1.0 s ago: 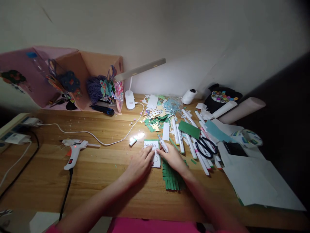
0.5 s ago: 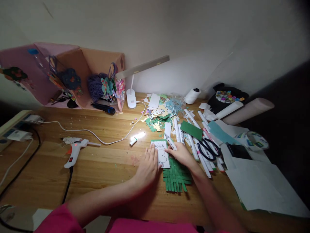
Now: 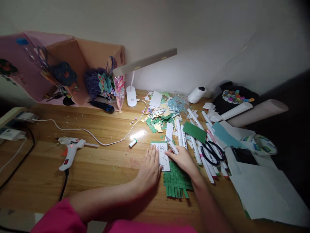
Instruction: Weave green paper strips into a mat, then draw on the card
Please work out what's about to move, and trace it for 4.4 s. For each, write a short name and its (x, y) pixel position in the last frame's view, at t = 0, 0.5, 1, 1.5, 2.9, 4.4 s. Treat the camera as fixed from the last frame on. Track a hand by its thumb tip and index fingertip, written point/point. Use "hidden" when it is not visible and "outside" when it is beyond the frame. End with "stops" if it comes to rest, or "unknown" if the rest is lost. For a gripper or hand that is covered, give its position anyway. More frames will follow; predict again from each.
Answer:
white marker with green end: (172, 146) (172, 147) (172, 147) (179, 139) (171, 143) (174, 143)
right hand: (166, 152)/(169, 155) (166, 152)/(169, 154) (165, 152)/(169, 154) (174, 142)/(178, 130) (157, 139)/(160, 144) (159, 138)/(162, 144)

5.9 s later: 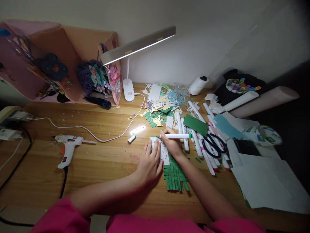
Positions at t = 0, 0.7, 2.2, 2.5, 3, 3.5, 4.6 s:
white marker with green end: (176, 136) (179, 136) (183, 134) (184, 134) (183, 133) (186, 133) (197, 139)
green paper rectangle: hidden hidden hidden (158, 137) (158, 137) hidden (165, 143)
right hand: (161, 131)/(165, 138) (164, 130)/(168, 138) (168, 130)/(171, 137) (169, 130)/(173, 137) (169, 131)/(172, 137) (173, 131)/(175, 136) (181, 128)/(180, 127)

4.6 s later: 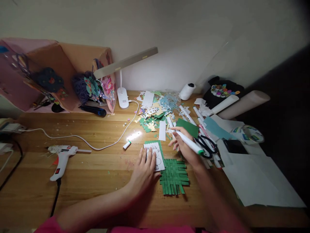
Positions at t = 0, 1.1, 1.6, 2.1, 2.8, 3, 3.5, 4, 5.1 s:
white card with drawing: (155, 157) (150, 152) (145, 148) (143, 144) (143, 144) (145, 149) (143, 156) (153, 160) (155, 159)
white marker with green end: (187, 142) (174, 157) (239, 152) (244, 163) (196, 162) (186, 155) (176, 153) (176, 157) (170, 157)
green paper rectangle: (160, 148) (161, 143) (216, 135) (222, 149) stops
green paper rectangle: (187, 127) (187, 127) (187, 127) (187, 125) (173, 156) (168, 146) (160, 147) (158, 147) (154, 142)
left hand: (161, 172)/(155, 153) (149, 158)/(143, 141) (144, 151)/(140, 138) (197, 137)/(199, 130) (161, 153)/(175, 158) (146, 149)/(148, 135) (141, 146)/(138, 148) (152, 152)/(148, 153) (154, 154)/(151, 158)
right hand: (173, 133)/(172, 131) (166, 146)/(174, 146) (225, 142)/(239, 143) (234, 154)/(242, 155) (179, 154)/(186, 151) (173, 146)/(181, 145) (166, 143)/(172, 144) (160, 151)/(165, 149) (159, 149)/(165, 145)

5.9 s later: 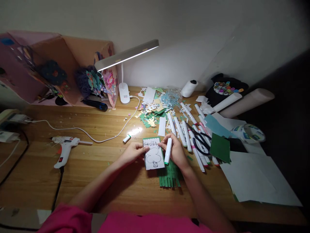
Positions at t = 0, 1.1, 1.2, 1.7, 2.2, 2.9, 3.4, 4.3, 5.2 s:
white marker with green end: (168, 151) (164, 151) (164, 151) (169, 139) (163, 139) (163, 139) (165, 139) (168, 136) (170, 137)
green paper rectangle: (153, 138) (151, 139) (151, 140) (149, 141) (146, 141) (146, 141) (146, 141) (148, 141) (149, 140)
left hand: (153, 148)/(148, 154) (153, 157)/(154, 145) (153, 157)/(153, 146) (150, 157)/(153, 146) (152, 158)/(152, 147) stops
right hand: (158, 143)/(165, 141) (156, 142)/(163, 143) (157, 142)/(163, 143) (156, 135)/(152, 136) (148, 136)/(151, 141) (148, 136)/(152, 142) (151, 135)/(154, 141) (153, 133)/(157, 140) (156, 133)/(159, 140)

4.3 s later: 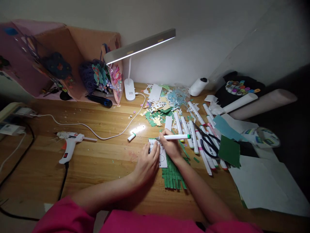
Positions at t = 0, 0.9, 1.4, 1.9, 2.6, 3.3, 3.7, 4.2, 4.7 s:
white marker with green end: (175, 137) (177, 138) (176, 137) (181, 136) (178, 134) (180, 134) stops
right hand: (159, 133)/(163, 139) (162, 133)/(165, 140) (162, 133)/(165, 140) (162, 132)/(167, 139) (162, 133)/(167, 140) (165, 132)/(170, 139) stops

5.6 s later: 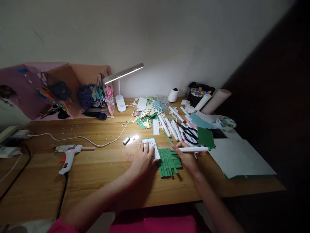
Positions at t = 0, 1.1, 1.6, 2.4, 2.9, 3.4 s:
white card with drawing: (152, 150) (154, 152) (153, 153) (148, 152) (138, 154) (139, 153)
white marker with green end: (193, 149) (172, 154) (174, 156) (167, 157) (163, 143) (167, 142)
green paper rectangle: (148, 138) (148, 162) (145, 154) (155, 143) (152, 149) (152, 149)
left hand: (156, 159)/(153, 148) (147, 160)/(152, 152) unknown
right hand: (173, 146)/(177, 151) (157, 153)/(164, 149) (158, 153)/(163, 150) (152, 151)/(157, 149) (150, 135)/(148, 137) (152, 137)/(147, 137)

